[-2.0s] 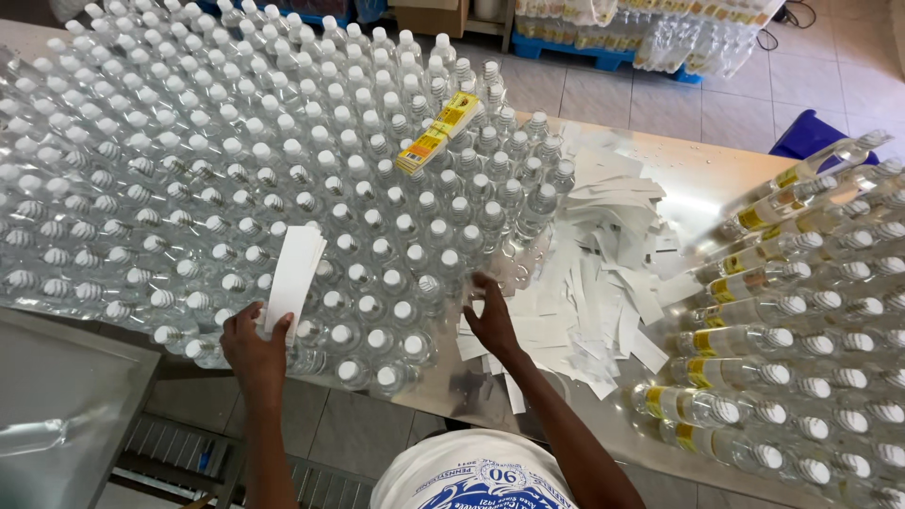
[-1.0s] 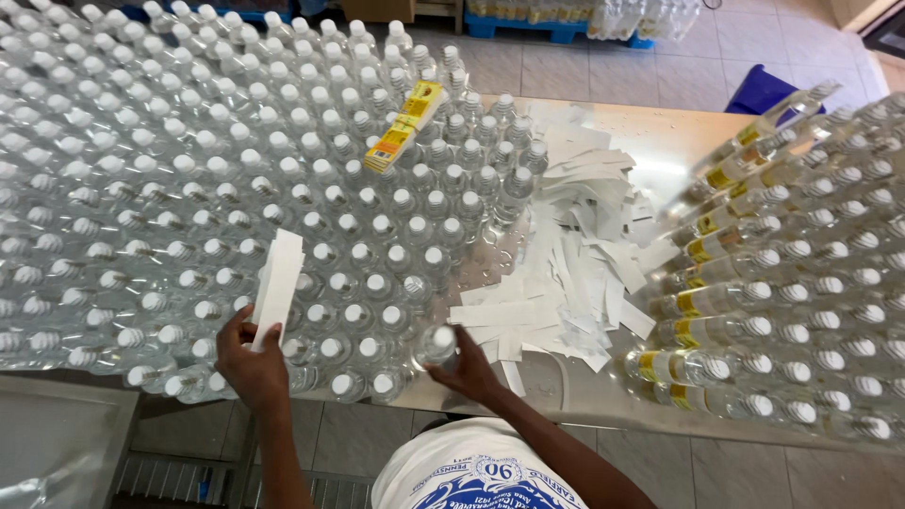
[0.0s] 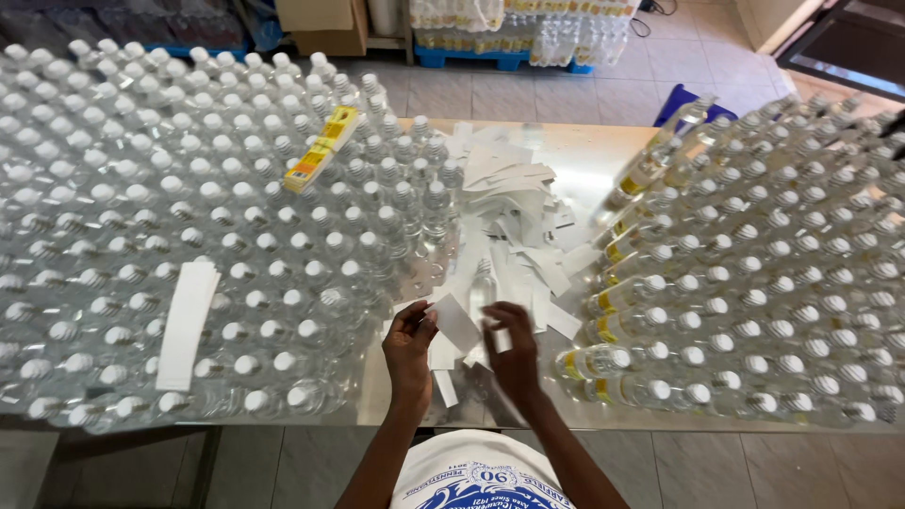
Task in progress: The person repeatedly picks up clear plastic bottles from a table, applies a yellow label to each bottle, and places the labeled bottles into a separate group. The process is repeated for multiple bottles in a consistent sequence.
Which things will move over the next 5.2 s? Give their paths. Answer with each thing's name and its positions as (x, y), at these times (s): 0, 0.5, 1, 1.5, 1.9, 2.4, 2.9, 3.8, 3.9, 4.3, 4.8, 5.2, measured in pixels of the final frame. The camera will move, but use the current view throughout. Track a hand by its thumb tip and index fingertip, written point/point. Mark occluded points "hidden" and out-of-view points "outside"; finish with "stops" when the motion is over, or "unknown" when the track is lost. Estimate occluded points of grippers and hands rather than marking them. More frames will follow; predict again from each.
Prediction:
yellow label with white back: (455, 322) (505, 327) (475, 324) (441, 305) (456, 357) (486, 384) (488, 363) (490, 300) (477, 320) (500, 345) (491, 331) (495, 330)
left hand: (432, 315)/(425, 305) (488, 325)/(481, 316) (454, 317)/(452, 306) (396, 317)/(376, 298) (458, 315)/(461, 307) (469, 320)/(473, 316) (474, 323)/(473, 313) (453, 306)/(444, 290) (441, 300)/(435, 287) (474, 324)/(469, 284) (480, 327)/(488, 313) (490, 322)/(494, 313)
right hand: (483, 323)/(483, 311) (499, 338)/(507, 311) (477, 338)/(494, 302) (493, 317)/(492, 310) (474, 330)/(477, 308) (503, 332)/(498, 317) (503, 325)/(506, 321) (535, 333)/(531, 338) (519, 346)/(516, 354) (503, 319)/(505, 306) (509, 323)/(502, 320) (510, 323)/(498, 316)

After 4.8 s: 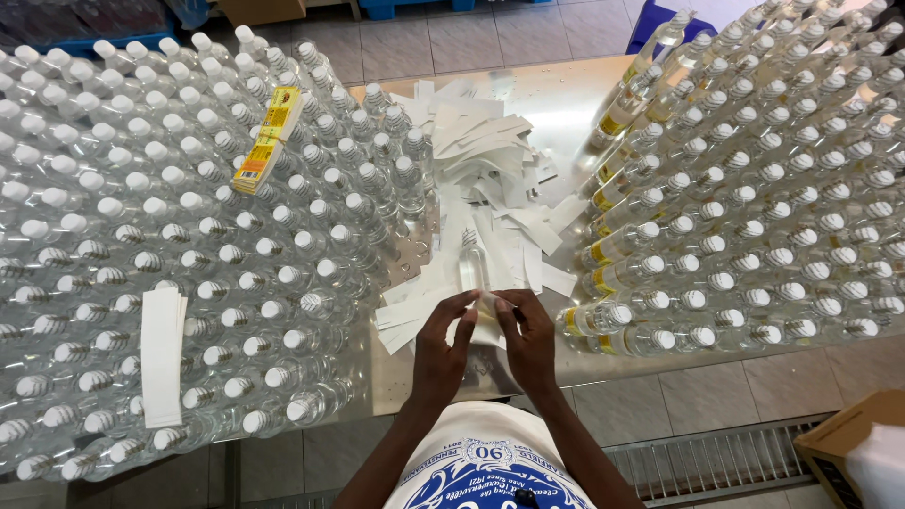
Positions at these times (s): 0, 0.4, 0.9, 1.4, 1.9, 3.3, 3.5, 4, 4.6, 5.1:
yellow label with white back: (484, 314) (487, 312) (482, 313) (479, 316) (488, 310) (449, 307) (453, 300) (459, 290) (476, 309) (470, 300)
left hand: (471, 313)/(478, 294) (482, 304)/(484, 292) (478, 296)/(481, 292) (465, 296)/(474, 294) (470, 308)/(467, 296) (426, 301)/(449, 307) (438, 304)/(441, 309) (459, 298)/(454, 306) (470, 310)/(466, 302) (464, 317)/(468, 316)
right hand: (501, 301)/(494, 298) (502, 302)/(489, 295) (498, 306)/(488, 295) (495, 315)/(489, 304) (501, 306)/(499, 296) (481, 322)/(474, 322) (497, 327)/(489, 326) (502, 318)/(499, 305) (482, 304)/(489, 299) (486, 304)/(490, 306)

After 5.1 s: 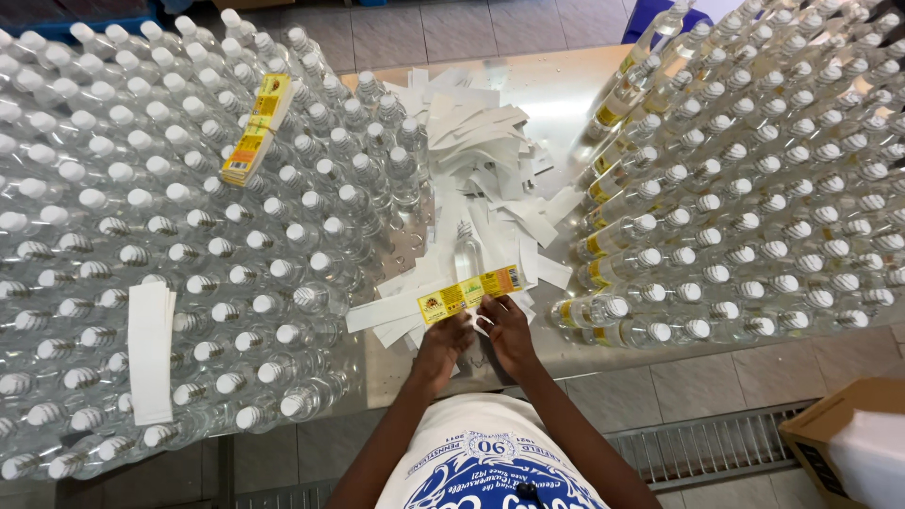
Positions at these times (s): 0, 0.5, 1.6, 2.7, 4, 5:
clear plastic bottle with white cap: (468, 260) (468, 260) (468, 260) (466, 252) (541, 361) (590, 275)
yellow label with white back: (470, 293) (473, 294) (473, 300) (479, 283) (533, 371) (570, 281)
left hand: (463, 309)/(466, 308) (472, 303)/(459, 305) (469, 306)/(445, 301) (448, 310)/(423, 291) (543, 384)/(542, 334) (528, 311)/(536, 286)
right hand: (485, 296)/(490, 299) (487, 296)/(491, 302) (483, 300)/(492, 307) (478, 293)/(486, 289) (523, 371)/(544, 339) (539, 334)/(532, 330)

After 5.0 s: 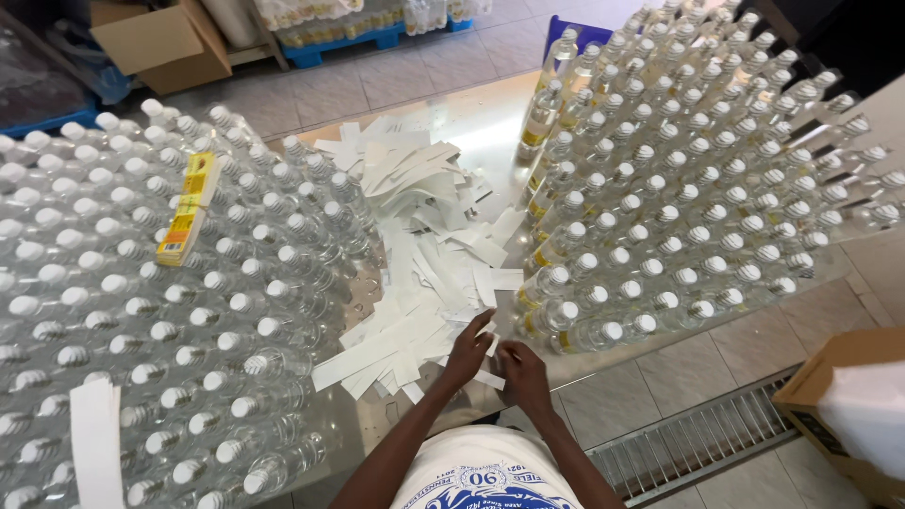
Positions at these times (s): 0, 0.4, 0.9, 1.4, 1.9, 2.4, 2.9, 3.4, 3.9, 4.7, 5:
clear plastic bottle with white cap: (269, 472) (269, 472) (269, 472) (269, 472) (270, 476) (295, 438) (384, 296) (382, 300) (360, 317) (355, 359) (357, 362)
yellow label with white back: hidden hidden hidden hidden (98, 453) (108, 444) (103, 445) outside (323, 305) (440, 305) (370, 307)
left hand: (490, 334)/(494, 308) (409, 394)/(404, 369) (375, 397)/(374, 376) (308, 410)/(312, 391) (105, 498)/(69, 501) (132, 482)/(84, 480) (97, 480)/(75, 491) outside (341, 350)/(326, 325) (432, 340)/(431, 326) (378, 325)/(373, 310)
right hand: (505, 355)/(498, 353) (445, 263)/(476, 238) (391, 293)/(421, 266) (421, 300)/(421, 296) (306, 487)/(277, 444) (312, 460)/(314, 419) (398, 309)/(420, 298) (398, 302)/(426, 280) (392, 326)/(419, 278) (422, 361)/(443, 316) (409, 324)/(437, 287)

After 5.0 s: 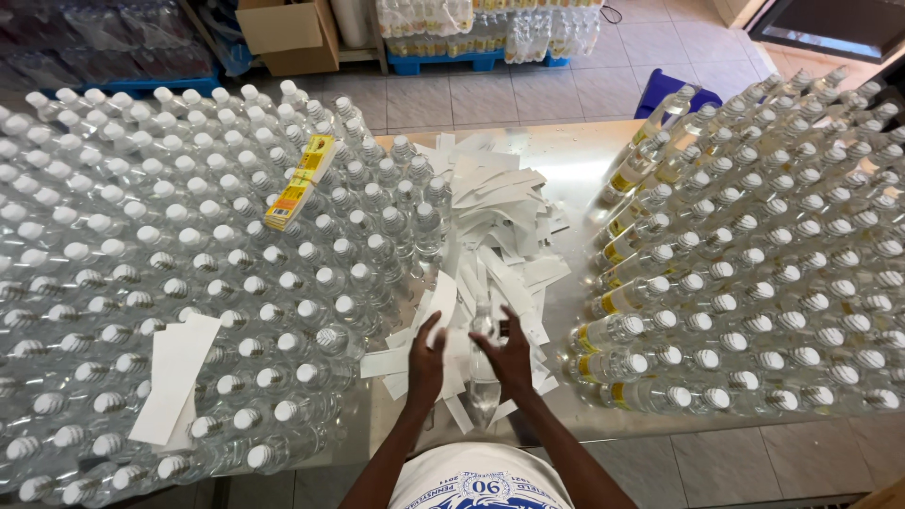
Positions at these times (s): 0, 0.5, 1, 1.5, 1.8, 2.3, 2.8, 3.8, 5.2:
clear plastic bottle with white cap: (484, 353) (484, 313) stops
yellow label with white back: (440, 308) (446, 317) (455, 317) (470, 335) (471, 344) (444, 333) (494, 359) (510, 366) (534, 395)
left hand: (445, 327)/(440, 312) (426, 341)/(399, 323) (435, 329)/(433, 316) (450, 334)/(454, 332) (461, 337)/(467, 332) (405, 323)/(405, 318) (508, 384)/(502, 333) (502, 370)/(513, 355) (508, 355)/(503, 331)
right hand: (470, 334)/(503, 305) (485, 311)/(495, 278) (493, 337)/(475, 324) (464, 348)/(470, 315) (471, 354)/(464, 327) (488, 377)/(476, 343) (532, 366)/(501, 359) (519, 359)/(516, 370) (532, 351)/(524, 345)

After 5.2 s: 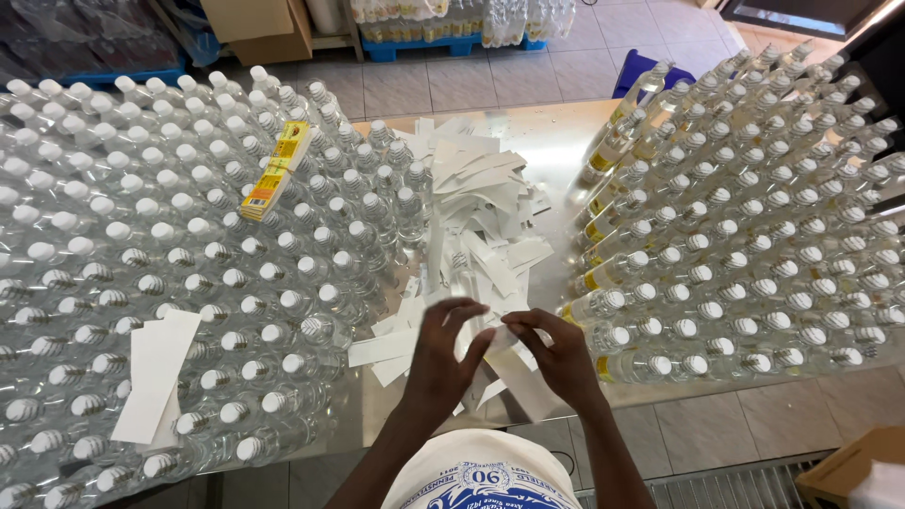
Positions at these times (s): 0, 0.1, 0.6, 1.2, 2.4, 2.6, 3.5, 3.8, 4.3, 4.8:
yellow label with white back: (519, 370) (520, 378) (488, 343) (494, 342) (409, 346) (452, 337) (469, 326) stops
left hand: (491, 332)/(485, 309) (492, 334)/(493, 323) (482, 327)/(488, 324) (469, 329)/(474, 319) (347, 352)/(337, 344) (410, 334)/(409, 331) (447, 327)/(430, 324) (444, 328)/(430, 322) (443, 330)/(431, 324) (453, 328)/(435, 323)
right hand: (515, 327)/(507, 322) (507, 331)/(499, 324) (506, 325)/(498, 328) (521, 315)/(515, 323) (552, 335)/(550, 333) (536, 360)/(565, 345) (481, 322)/(489, 330) (482, 320)/(491, 330) (482, 323)/(491, 332) (460, 337)/(489, 331)

